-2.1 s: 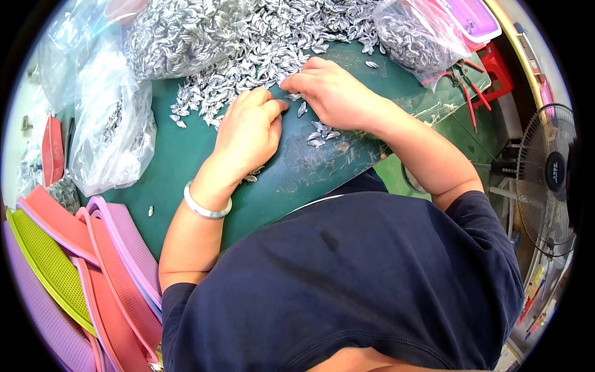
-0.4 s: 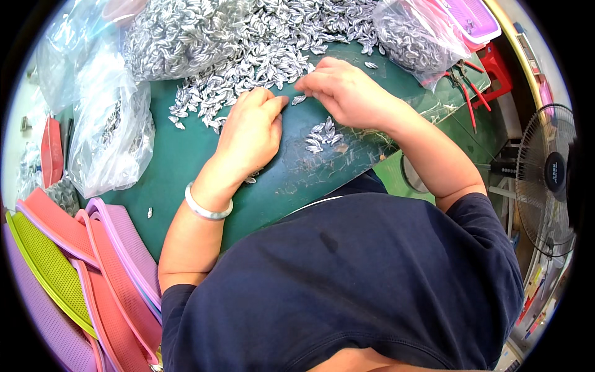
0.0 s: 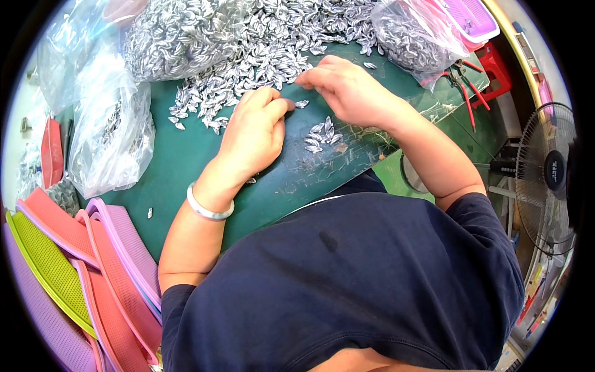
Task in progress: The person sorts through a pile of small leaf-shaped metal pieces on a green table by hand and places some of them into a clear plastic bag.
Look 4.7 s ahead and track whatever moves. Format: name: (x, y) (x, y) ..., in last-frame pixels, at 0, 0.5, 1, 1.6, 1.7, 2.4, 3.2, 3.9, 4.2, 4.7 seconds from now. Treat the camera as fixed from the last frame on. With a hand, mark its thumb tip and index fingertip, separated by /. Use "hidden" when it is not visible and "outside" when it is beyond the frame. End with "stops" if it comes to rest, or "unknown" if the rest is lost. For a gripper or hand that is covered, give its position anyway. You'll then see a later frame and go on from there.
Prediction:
small silver metal leaf: (301, 104) (309, 116) stops
small silver metal leaf: hidden (301, 89) (297, 93) (297, 96) (294, 98) (285, 113) (274, 131) hidden hidden hidden
small silver metal leaf: hidden hidden hidden hidden hidden (298, 85) (289, 106) hidden hidden hidden
small silver metal leaf: hidden hidden hidden hidden hidden hidden hidden (290, 93) (302, 109) (308, 110)
left hand: (278, 117)/(292, 103) (285, 122)/(300, 108) (279, 114)/(287, 95) (291, 117)/(299, 103) (288, 119)/(294, 107) (292, 114)/(296, 102) (274, 136)/(278, 121) (259, 154)/(258, 149) (258, 156)/(252, 151) (267, 142)/(261, 134)
right hand: (320, 89)/(300, 82) (322, 84)/(304, 78) (317, 92)/(298, 87) (318, 83)/(301, 77) (315, 82)/(298, 77) (319, 78)/(307, 77) (311, 105)/(293, 101) (313, 90)/(300, 92) (323, 99)/(310, 104) (320, 92)/(312, 98)

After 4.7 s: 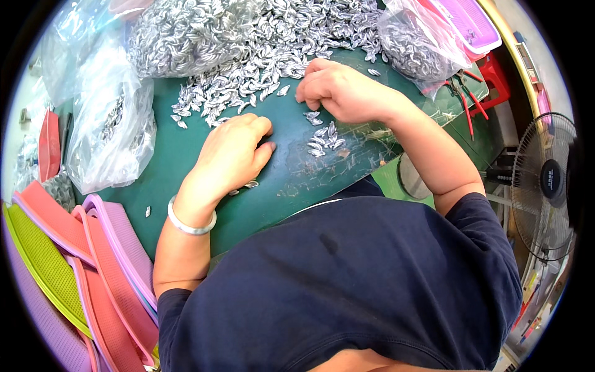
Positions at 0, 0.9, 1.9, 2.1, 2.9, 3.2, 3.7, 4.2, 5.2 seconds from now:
small silver metal leaf: (284, 90) (284, 90) (281, 93) (280, 92) (291, 109) hidden hidden hidden hidden
small silver metal leaf: hidden hidden hidden (263, 94) (263, 94) (265, 93) (273, 109) (273, 109) (273, 141)
left hand: (270, 145)/(264, 136) (274, 137)/(271, 126) (266, 142)/(271, 134) (266, 128)/(269, 115) (270, 126)/(272, 110) (261, 112)/(262, 94) (266, 107)/(266, 100) (255, 112)/(258, 104) (267, 140)/(264, 137)
right hand: (323, 97)/(316, 102) (323, 100)/(314, 104) (314, 101)/(310, 105) (311, 90)/(304, 95) (316, 107)/(308, 112) (333, 107)/(323, 110) (310, 106)/(297, 109) (307, 109)/(295, 111) (303, 104)/(294, 108)

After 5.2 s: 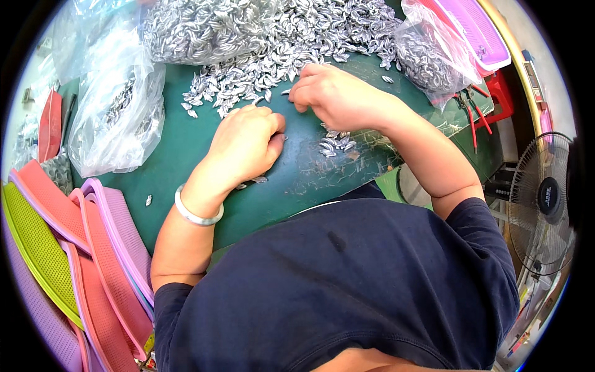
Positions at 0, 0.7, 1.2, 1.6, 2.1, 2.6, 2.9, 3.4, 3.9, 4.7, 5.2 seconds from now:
small silver metal leaf: hidden (288, 85) (292, 99) (304, 112) (327, 129) (327, 130) (327, 130) (327, 130) (327, 130) hidden hidden
small silver metal leaf: hidden hidden hidden hidden hidden (298, 91) (294, 113) hidden hidden hidden hidden
small silver metal leaf: hidden hidden hidden hidden hidden hidden hidden (296, 89) (289, 100) (321, 118) (321, 118)
left hand: (278, 136)/(276, 133) (273, 124)/(272, 118) (275, 123)/(276, 111) (285, 131)/(291, 112) (302, 140)/(316, 125) (286, 127)/(291, 114) (287, 121)/(291, 106) (292, 135)/(290, 128) (288, 138)/(280, 136) (298, 137)/(305, 122) (283, 121)/(285, 101)
right hand: (316, 103)/(307, 106) (323, 90)/(313, 95) (323, 103)/(320, 106) (332, 113)/(329, 116) (319, 96)/(315, 99) (330, 96)/(322, 101) (326, 112)/(318, 116) (321, 93)/(312, 96) (319, 98)/(312, 103) (340, 108)/(334, 111) (328, 107)/(319, 108)

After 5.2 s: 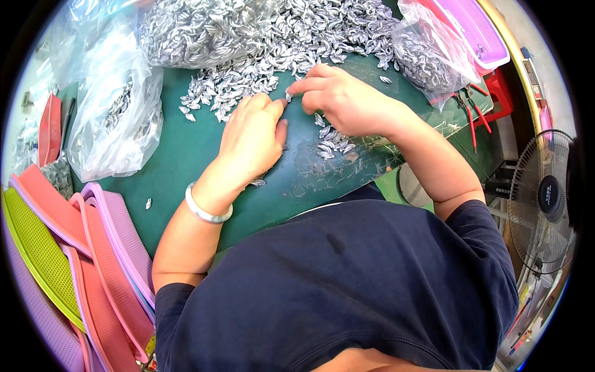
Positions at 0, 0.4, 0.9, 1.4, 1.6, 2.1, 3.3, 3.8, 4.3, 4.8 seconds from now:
small silver metal leaf: (288, 97) (312, 118) stops
small silver metal leaf: hidden hidden (294, 90) (297, 90) (297, 89) (292, 103) (284, 123) hidden hidden hidden
left hand: (281, 123)/(282, 103) (291, 125)/(297, 105) (283, 115)/(294, 107) (277, 109)/(286, 100) (277, 109)/(285, 100) (280, 109)/(284, 96) (274, 118)/(279, 113) (270, 138)/(279, 138) (283, 132)/(283, 129) (277, 119)/(278, 111)
right hand: (326, 108)/(317, 110) (341, 117)/(329, 121) (332, 104)/(322, 107) (334, 98)/(324, 100) (331, 100)/(321, 102) (324, 106)/(317, 110) (313, 82)/(305, 77) (314, 91)/(300, 88) (317, 87)/(302, 83) (309, 93)/(296, 85)

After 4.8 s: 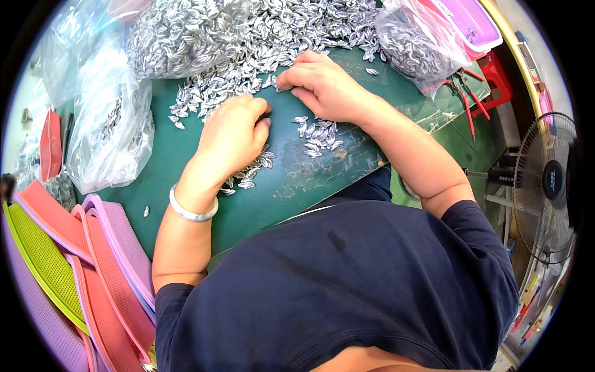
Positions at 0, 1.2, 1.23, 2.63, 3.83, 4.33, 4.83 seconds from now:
small silver metal leaf: hidden hidden hidden (298, 97) (303, 108) hidden hidden
small silver metal leaf: hidden hidden hidden (289, 79) (294, 79) (295, 98) (293, 97)
left hand: (264, 121)/(265, 113) (285, 117)/(287, 112) (285, 118)/(289, 113) (279, 116)/(282, 110) (283, 116)/(295, 106) (278, 113)/(285, 101) (280, 110)/(286, 96)
right hand: (295, 92)/(280, 85) (300, 81)/(289, 77) (300, 81)/(289, 77) (320, 86)/(298, 81) (305, 80)/(291, 71) (298, 93)/(287, 85) (320, 68)/(303, 63)

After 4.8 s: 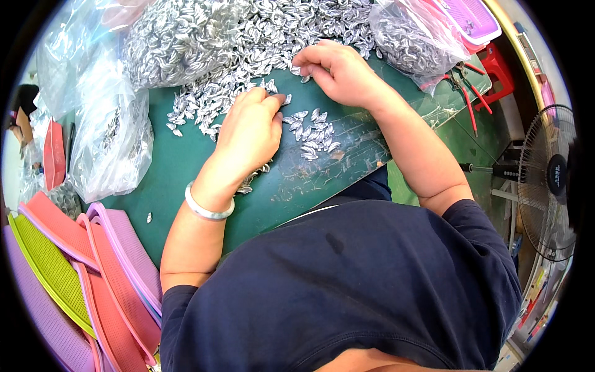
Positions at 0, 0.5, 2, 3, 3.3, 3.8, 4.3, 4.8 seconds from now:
small silver metal leaf: hidden hidden hidden (286, 101) (285, 102) (253, 143) hidden hidden
small silver metal leaf: hidden hidden hidden hidden hidden (271, 86) (286, 101) (298, 112)
left hand: (276, 113)/(281, 99) (282, 120)/(294, 107) (302, 105)/(294, 101) (285, 109)/(281, 98) (279, 111)/(279, 101) (246, 150)/(245, 142) (255, 142)/(249, 142) (257, 134)/(258, 128)
right hand: (313, 69)/(296, 64) (322, 67)/(305, 63) (304, 79)/(295, 72) (307, 88)/(292, 83) (304, 84)/(292, 78) (278, 91)/(273, 80) (291, 95)/(282, 94) (296, 90)/(279, 87)

